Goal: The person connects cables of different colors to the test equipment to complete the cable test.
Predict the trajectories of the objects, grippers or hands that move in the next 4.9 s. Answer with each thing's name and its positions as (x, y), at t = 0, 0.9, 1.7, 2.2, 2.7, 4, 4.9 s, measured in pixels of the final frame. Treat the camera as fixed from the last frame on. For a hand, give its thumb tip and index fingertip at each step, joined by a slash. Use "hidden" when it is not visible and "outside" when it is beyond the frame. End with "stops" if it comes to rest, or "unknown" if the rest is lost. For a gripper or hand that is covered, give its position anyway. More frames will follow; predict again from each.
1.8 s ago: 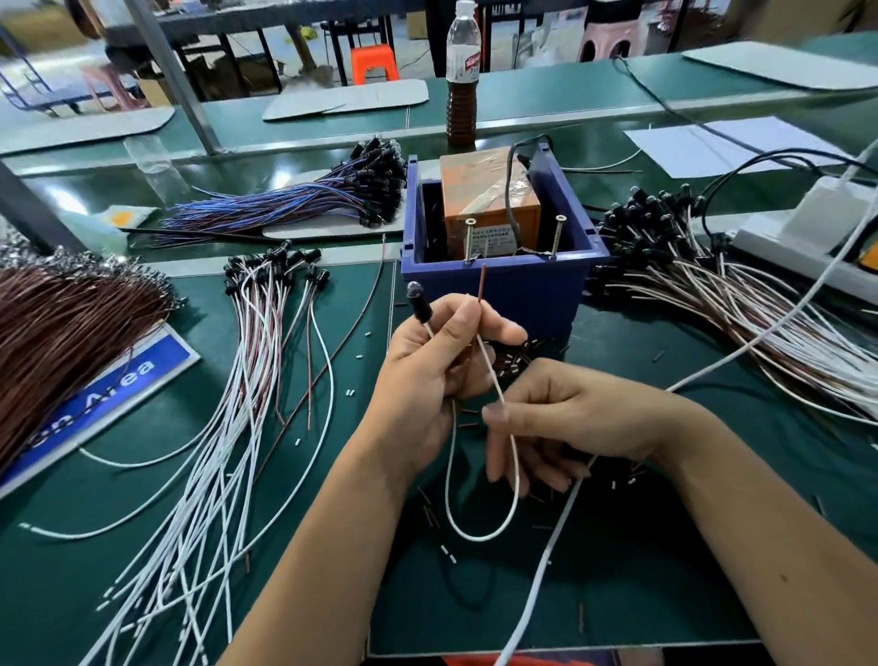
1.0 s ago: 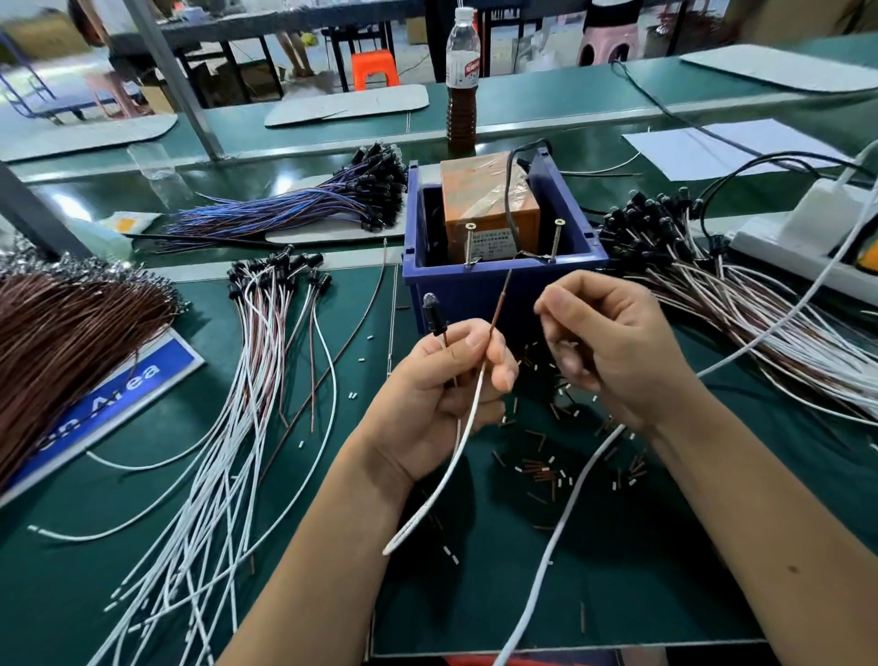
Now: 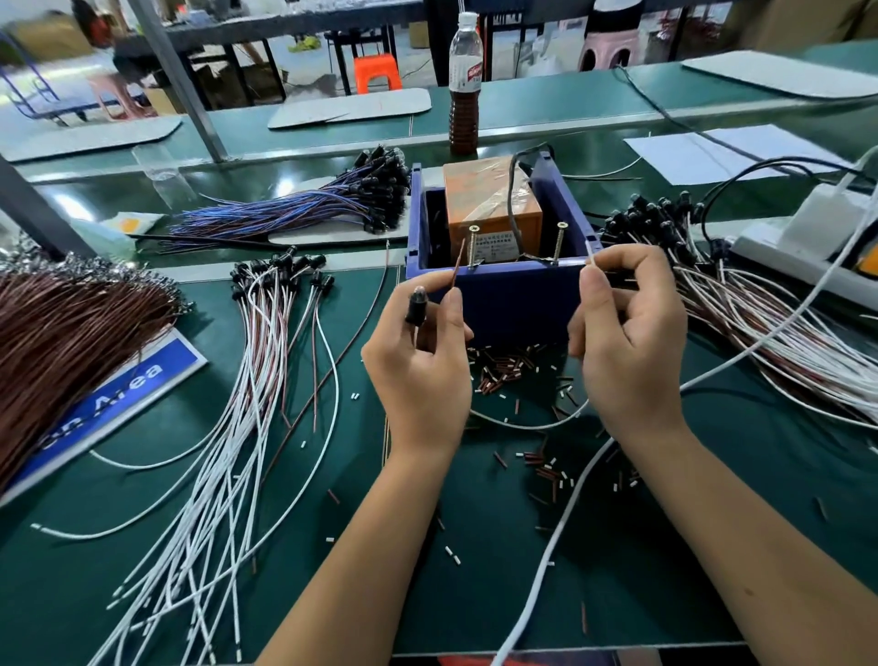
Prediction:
white and brown cable with black bulb socket: (514, 427) (514, 425) (585, 415) (835, 218) outside hidden hidden
left hand: (447, 293)/(452, 281) (451, 292)/(454, 275) (468, 242)/(519, 235) outside (860, 257)/(817, 324) (663, 333)/(659, 352) (298, 318)/(291, 313)
right hand: (594, 267)/(589, 271) (589, 265)/(575, 258) (691, 244)/(664, 246) outside outside (738, 212)/(723, 196) (338, 329)/(325, 336)

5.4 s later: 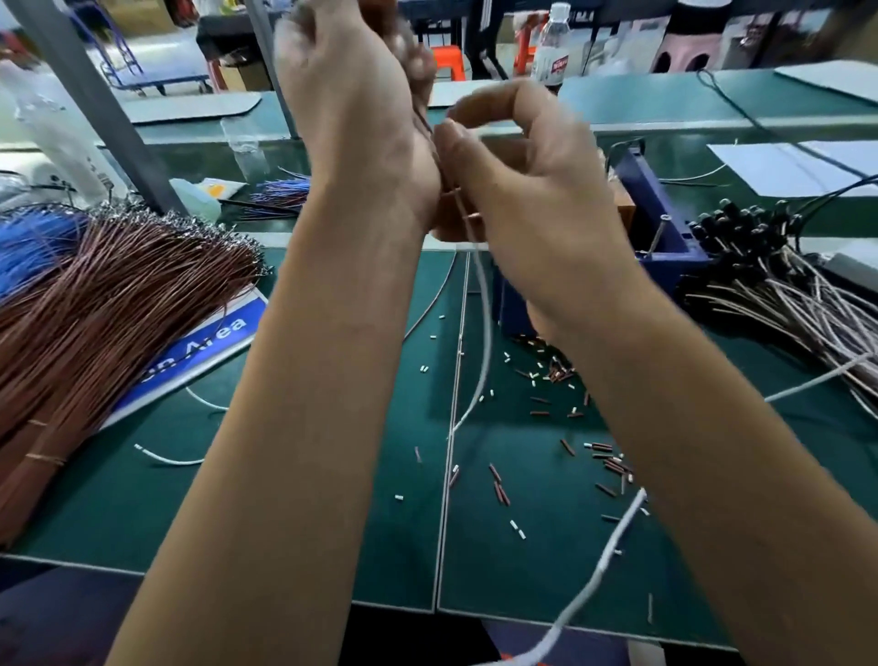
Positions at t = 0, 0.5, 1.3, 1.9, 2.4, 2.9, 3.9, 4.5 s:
white and brown cable with black bulb socket: (476, 254) (524, 243) (547, 346) (588, 319) (573, 353) (555, 361) (519, 436) (554, 494)
right hand: (444, 134)/(453, 143) (573, 245)/(578, 244) (582, 335)/(579, 331) (666, 332)/(642, 339) (615, 335)/(578, 379) (577, 350)/(558, 363) (542, 417)/(554, 448) (584, 325)/(581, 341)

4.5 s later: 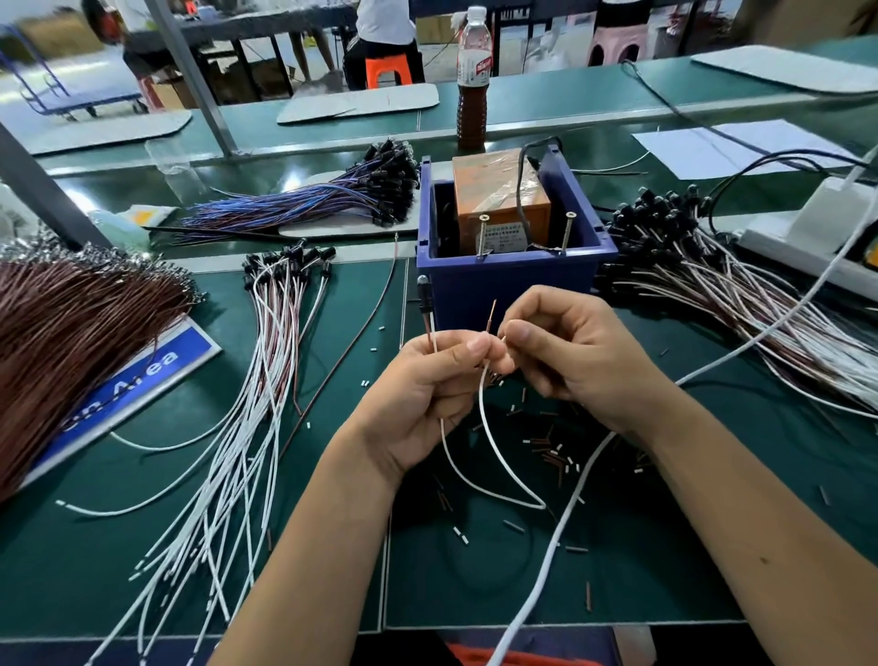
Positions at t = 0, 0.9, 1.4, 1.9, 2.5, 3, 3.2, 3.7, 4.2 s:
white and brown cable with black bulb socket: (491, 494) (506, 428) (524, 380) (526, 386) (525, 386) (727, 369) (811, 198) outside hidden
left hand: (488, 343)/(506, 358) (489, 323)/(506, 326) (454, 258)/(446, 258) (461, 275)/(467, 266) (456, 271)/(463, 260) (723, 208)/(738, 197) (853, 217)/outside outside (870, 193)/(859, 238)
right hand: (508, 325)/(508, 340) (534, 301)/(537, 312) (605, 264)/(595, 242) (591, 278)/(576, 249) (591, 278)/(578, 248) (859, 210)/(830, 181) outside outside (820, 247)/(800, 266)

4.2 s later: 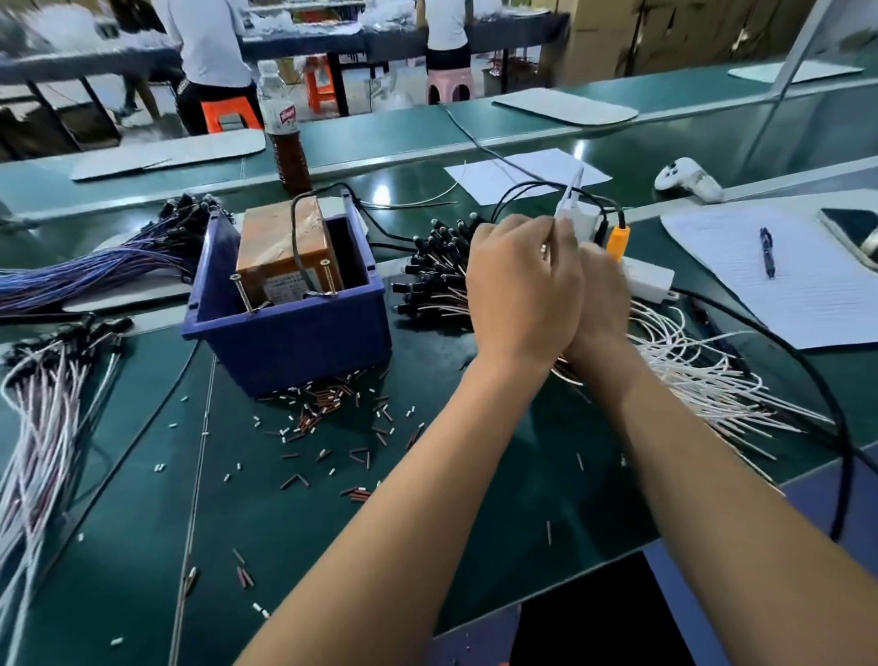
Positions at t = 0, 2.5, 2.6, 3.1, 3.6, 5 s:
white and brown cable with black bulb socket: hidden (162, 344) (202, 370) (250, 368) (249, 365) (265, 552)
left hand: (547, 219)/(556, 253) outside (36, 288)/(51, 339) (295, 382)/(293, 372) (305, 382)/(300, 383) (284, 385)/(284, 395)
right hand: (555, 258)/(551, 273) (232, 353)/(226, 352) (278, 369)/(265, 368) (309, 365)/(299, 359) (316, 358)/(313, 351) (280, 408)/(317, 475)

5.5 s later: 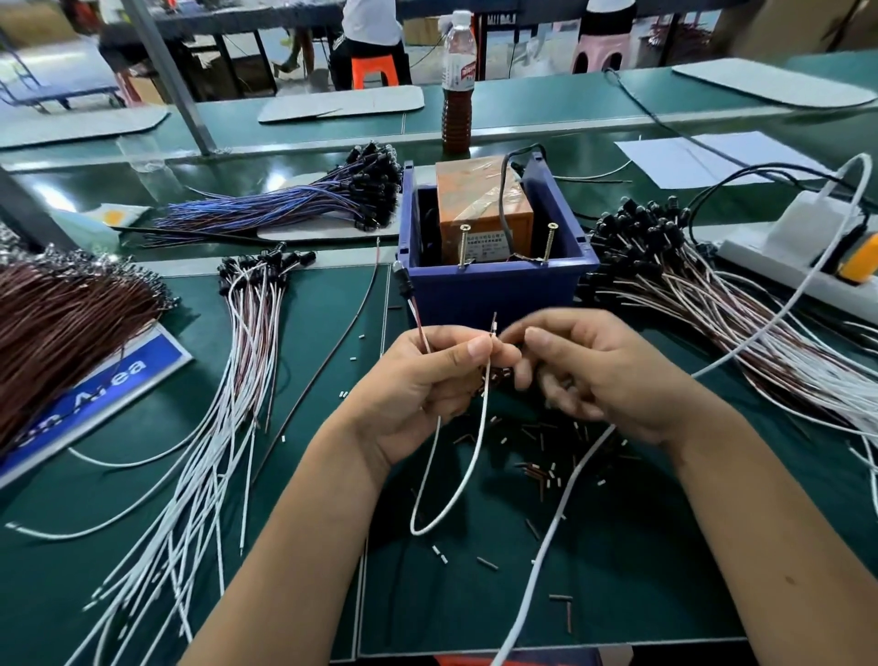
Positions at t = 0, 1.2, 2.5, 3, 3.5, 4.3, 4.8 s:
white and brown cable with black bulb socket: (418, 530) (493, 453) (494, 431) (532, 426) (754, 187) outside hidden
left hand: (497, 352)/(513, 362) (476, 321)/(483, 323) (456, 273)/(461, 269) (513, 255)/(522, 254) (792, 190)/outside outside/(830, 324) (813, 198)/(802, 248)
right hand: (526, 339)/(502, 351) (539, 300)/(532, 315) (566, 300)/(562, 255) (617, 284)/(623, 242) outside outside (763, 289)/(766, 307)

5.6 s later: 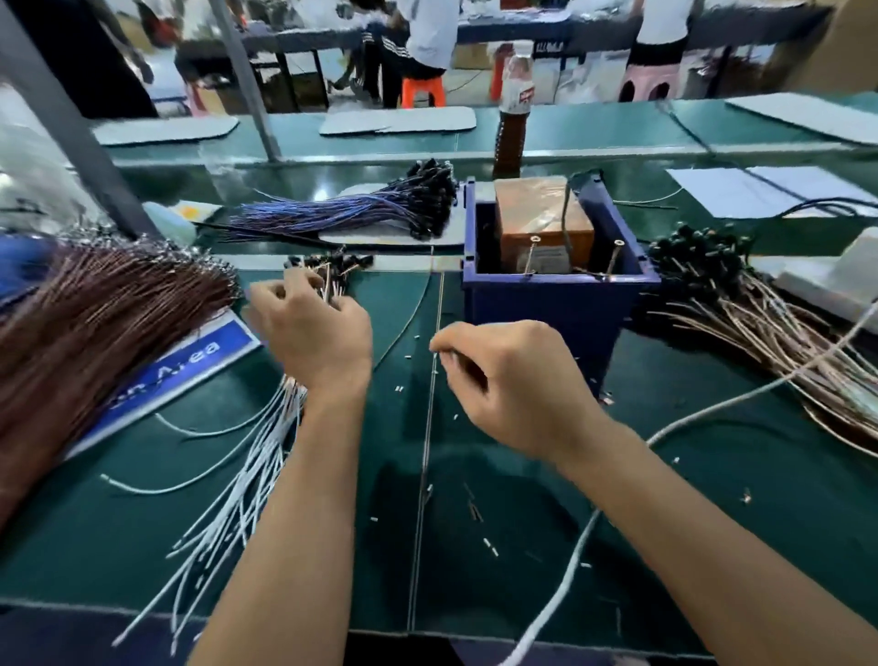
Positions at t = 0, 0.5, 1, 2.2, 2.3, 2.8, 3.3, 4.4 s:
white and brown cable with black bulb socket: hidden (370, 258) (412, 366) (560, 309) (537, 310) (567, 392) (467, 419) (515, 359)
left hand: (326, 306)/(314, 292) (342, 262)/(352, 262) (526, 313)/(540, 318) (552, 325)/(531, 344) (571, 330)/(552, 314) (549, 291)/(603, 346) (503, 268)/(527, 278) (462, 266)/(450, 309)
right hand: (448, 351)/(437, 350) (489, 353)/(479, 361) (506, 325)/(498, 387) (676, 305)/(647, 286) (659, 309)/(621, 282) (672, 282)/(650, 275) (556, 339)/(520, 349) (576, 337)/(568, 334)

